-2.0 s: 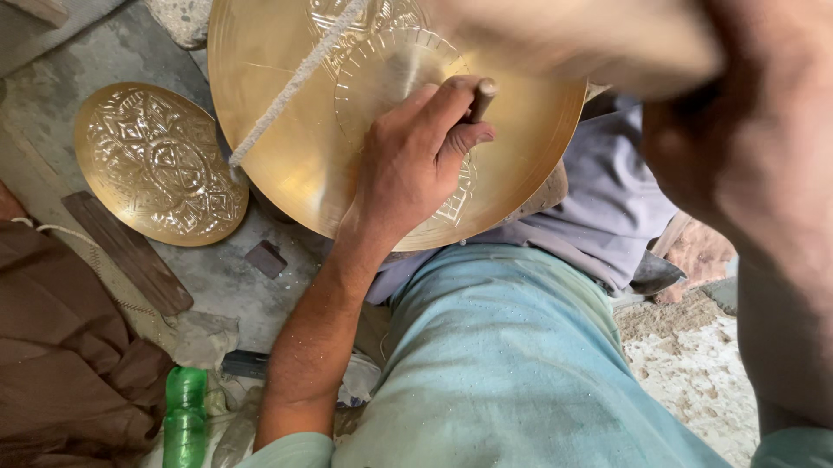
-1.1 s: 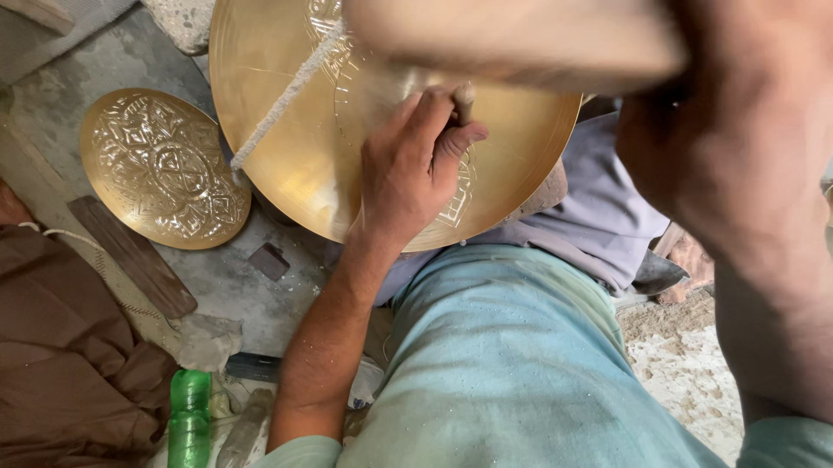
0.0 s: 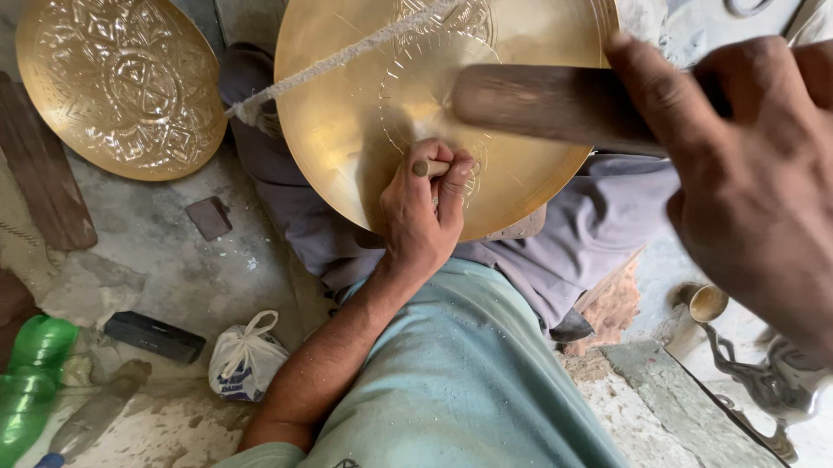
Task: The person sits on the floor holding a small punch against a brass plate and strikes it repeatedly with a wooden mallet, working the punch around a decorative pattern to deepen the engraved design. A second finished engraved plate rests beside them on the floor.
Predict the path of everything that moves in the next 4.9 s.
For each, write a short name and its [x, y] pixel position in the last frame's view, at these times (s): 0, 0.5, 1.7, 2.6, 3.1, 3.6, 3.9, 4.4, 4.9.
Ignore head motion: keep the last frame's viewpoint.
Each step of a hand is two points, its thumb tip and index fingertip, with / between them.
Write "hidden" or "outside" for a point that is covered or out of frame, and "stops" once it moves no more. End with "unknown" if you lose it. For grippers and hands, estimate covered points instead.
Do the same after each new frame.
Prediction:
wooden mallet stick: [618, 108] [579, 149] [561, 128] [570, 148] [570, 119] [660, 152] [707, 134] [639, 145] [660, 158]
small metal punch: [435, 168] hidden hidden hidden [424, 157] [451, 154] [469, 152] stops
left hand: [468, 162]/[452, 158] [456, 169]/[444, 159] [457, 163]/[443, 155] [445, 172]/[438, 151] [446, 168]/[430, 160] [465, 152]/[447, 115] [481, 162]/[468, 145] [488, 167]/[479, 145] [480, 156]/[466, 144]
right hand: [682, 143]/[631, 47] [647, 135]/[572, 80] [639, 104]/[591, 66] [657, 126]/[588, 87] [595, 145]/[593, 62] [710, 179]/[724, 72] [725, 174]/[752, 65] [686, 155]/[685, 115] [702, 171]/[697, 122]

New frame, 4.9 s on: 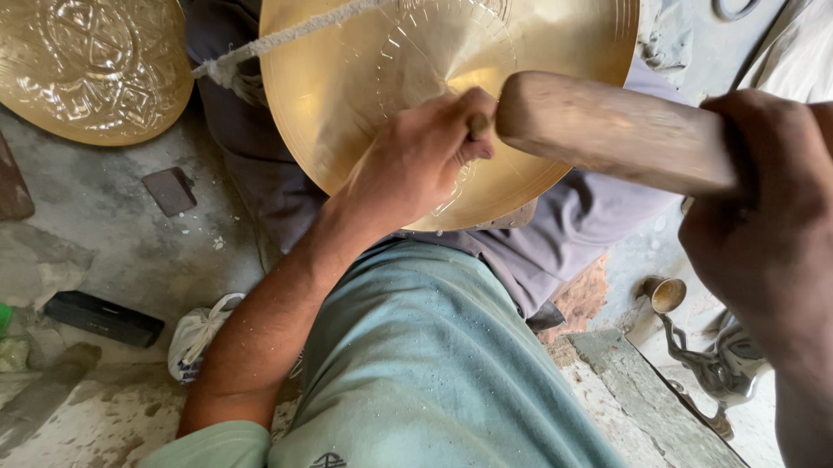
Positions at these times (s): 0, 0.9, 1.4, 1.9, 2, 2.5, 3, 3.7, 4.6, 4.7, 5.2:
wooden mallet stick: [677, 148] [704, 138] [677, 122] [514, 124] [476, 131] [477, 118] [548, 93] [624, 164] [669, 198] [646, 189] [705, 47]
small metal punch: [476, 130] [418, 116] [390, 142] hidden hidden hidden hidden hidden [329, 57] [322, 79] [403, 126]
left hand: [486, 137]/[475, 122] [447, 127]/[418, 102] [424, 134]/[402, 128] [408, 168]/[404, 152] [408, 167]/[401, 154] [418, 165]/[403, 147] [415, 138]/[401, 122] [459, 131]/[474, 120] [363, 103]/[341, 55] [358, 105]/[337, 74] [436, 118]/[411, 114]
right hand: [716, 163]/[722, 111] [714, 167]/[745, 108] [692, 142]/[720, 80] [576, 105]/[542, 32] [560, 108]/[522, 27] [554, 103]/[515, 18] [598, 92]/[579, 19] [654, 181]/[666, 136] [604, 207]/[636, 204] [595, 203]/[623, 201] [653, 127]/[746, 20]

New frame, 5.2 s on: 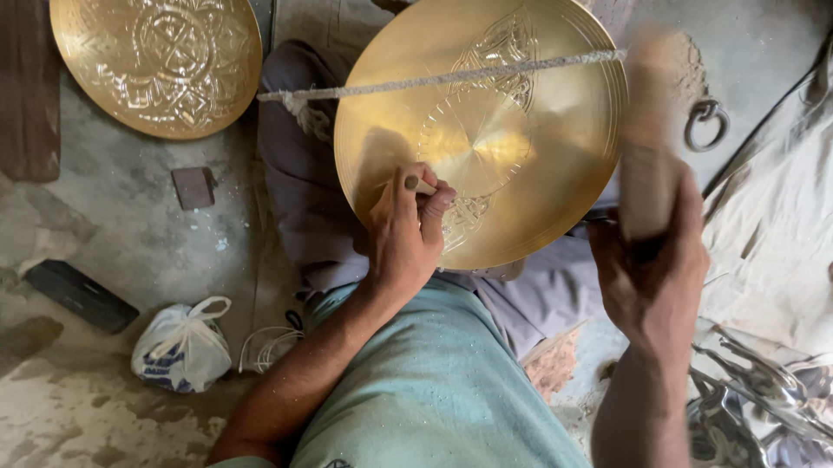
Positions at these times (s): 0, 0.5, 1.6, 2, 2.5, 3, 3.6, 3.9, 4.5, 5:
wooden mallet stick: [647, 182] [542, 187] [519, 172] [487, 168] [515, 182] [537, 178] [538, 189] [533, 189] [529, 203] [570, 225]
left hand: [449, 187]/[431, 180] [447, 204]/[438, 204] [449, 196]/[441, 182] [446, 209]/[442, 200] [447, 213]/[442, 207] [466, 207]/[454, 201] [456, 217]/[444, 206] [456, 218]/[442, 220] [453, 226]/[445, 227] [456, 215]/[449, 211]
right hand: [609, 229]/[673, 172] [587, 166]/[568, 133] [560, 162]/[550, 137] [564, 159]/[543, 110] [557, 172]/[545, 140] [553, 169]/[562, 148] [577, 177]/[565, 149] [584, 192]/[567, 159] [561, 185]/[561, 160] [606, 225]/[607, 208]

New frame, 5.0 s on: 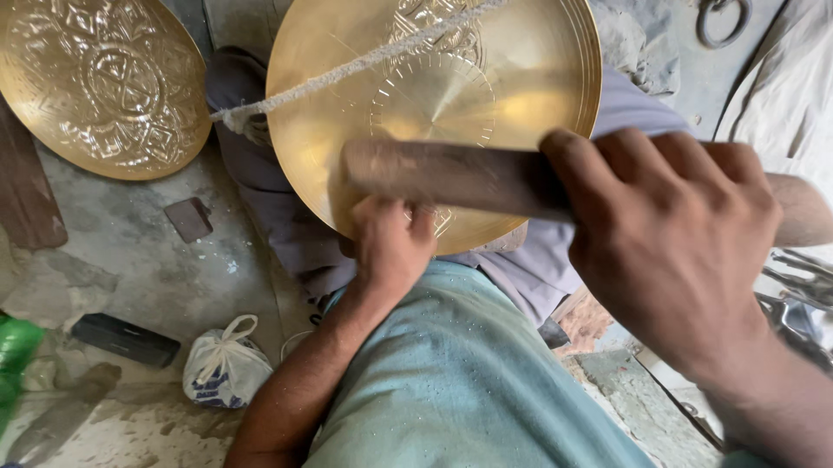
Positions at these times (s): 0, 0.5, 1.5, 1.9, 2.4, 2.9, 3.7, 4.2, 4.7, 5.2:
wooden mallet stick: [547, 185] [642, 208] [694, 185] [564, 208] [694, 198] [624, 191] [550, 193] [537, 203] [654, 176] [569, 185]
small metal punch: hidden [476, 168] [472, 170] [456, 171] [452, 176] [449, 173] [445, 177] [437, 180] stops
left hand: [432, 193]/[423, 190] [459, 178]/[483, 155] [453, 176]/[477, 164] [450, 181]/[468, 162] [444, 184]/[456, 167] [447, 189]/[451, 169] [432, 184]/[447, 171] [428, 186]/[446, 176] [424, 188]/[441, 176] [421, 192]/[434, 182]
right hand: [591, 175]/[585, 156] [570, 264]/[606, 246] [558, 246]/[606, 221] [572, 248]/[606, 214] [575, 219]/[601, 218] [571, 224]/[612, 198] [553, 218]/[597, 196] [553, 221]/[595, 197] [547, 226]/[585, 202] [554, 228]/[595, 197]

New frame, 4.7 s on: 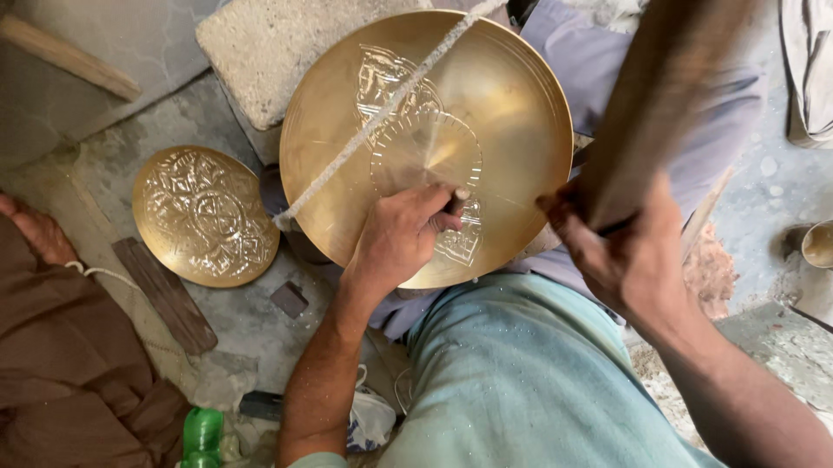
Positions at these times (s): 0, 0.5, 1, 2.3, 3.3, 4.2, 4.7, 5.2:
wooden mallet stick: [644, 130] [563, 168] [536, 207] [795, 146] [585, 94] [574, 49] [587, 82] [616, 93]
small metal punch: [456, 203] [455, 205] [453, 217] [437, 184] hidden [478, 163] [488, 169] [501, 176]
left hand: [445, 214]/[454, 200] [444, 218]/[450, 207] [437, 223]/[451, 210] [466, 189]/[446, 175] [500, 169]/[481, 173] [503, 168]/[484, 174] [509, 174]/[492, 176] [515, 177]/[501, 177]
right hand: [559, 211]/[588, 177] [565, 211]/[592, 171] [563, 225]/[579, 188] [708, 202]/[757, 182] [644, 68]/[605, 40] [636, 55]/[606, 14] [651, 73]/[635, 33] [661, 74]/[649, 49]

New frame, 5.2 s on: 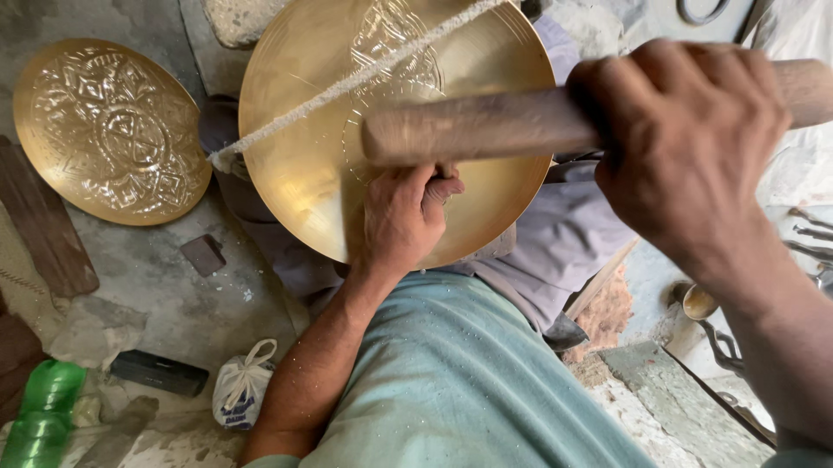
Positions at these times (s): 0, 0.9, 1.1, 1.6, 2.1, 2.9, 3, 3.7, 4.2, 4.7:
wooden mallet stick: [566, 120] [622, 122] [641, 134] [651, 152] [620, 148] [603, 117] [564, 157] [658, 142] [650, 171] [622, 194]
small metal punch: [448, 172] [460, 170] [462, 171] [475, 180] [466, 180] [436, 187] [443, 196] [452, 193] [459, 199] [469, 202]
left hand: [461, 176]/[448, 172] [463, 187]/[456, 175] [460, 189]/[461, 177] [457, 191]/[476, 177] [462, 196]/[466, 182] [456, 200]/[441, 199] [458, 200]/[444, 201] [463, 208]/[452, 200] [468, 215]/[457, 204] [466, 220]/[467, 202]
right hand: [606, 114]/[602, 87] [607, 155]/[616, 131] [633, 155]/[630, 122] [628, 187]/[633, 162] [618, 188]/[624, 153] [598, 157]/[597, 112] [603, 157]/[597, 117] [624, 179]/[637, 150] [634, 201]/[645, 158] [620, 223]/[649, 187]

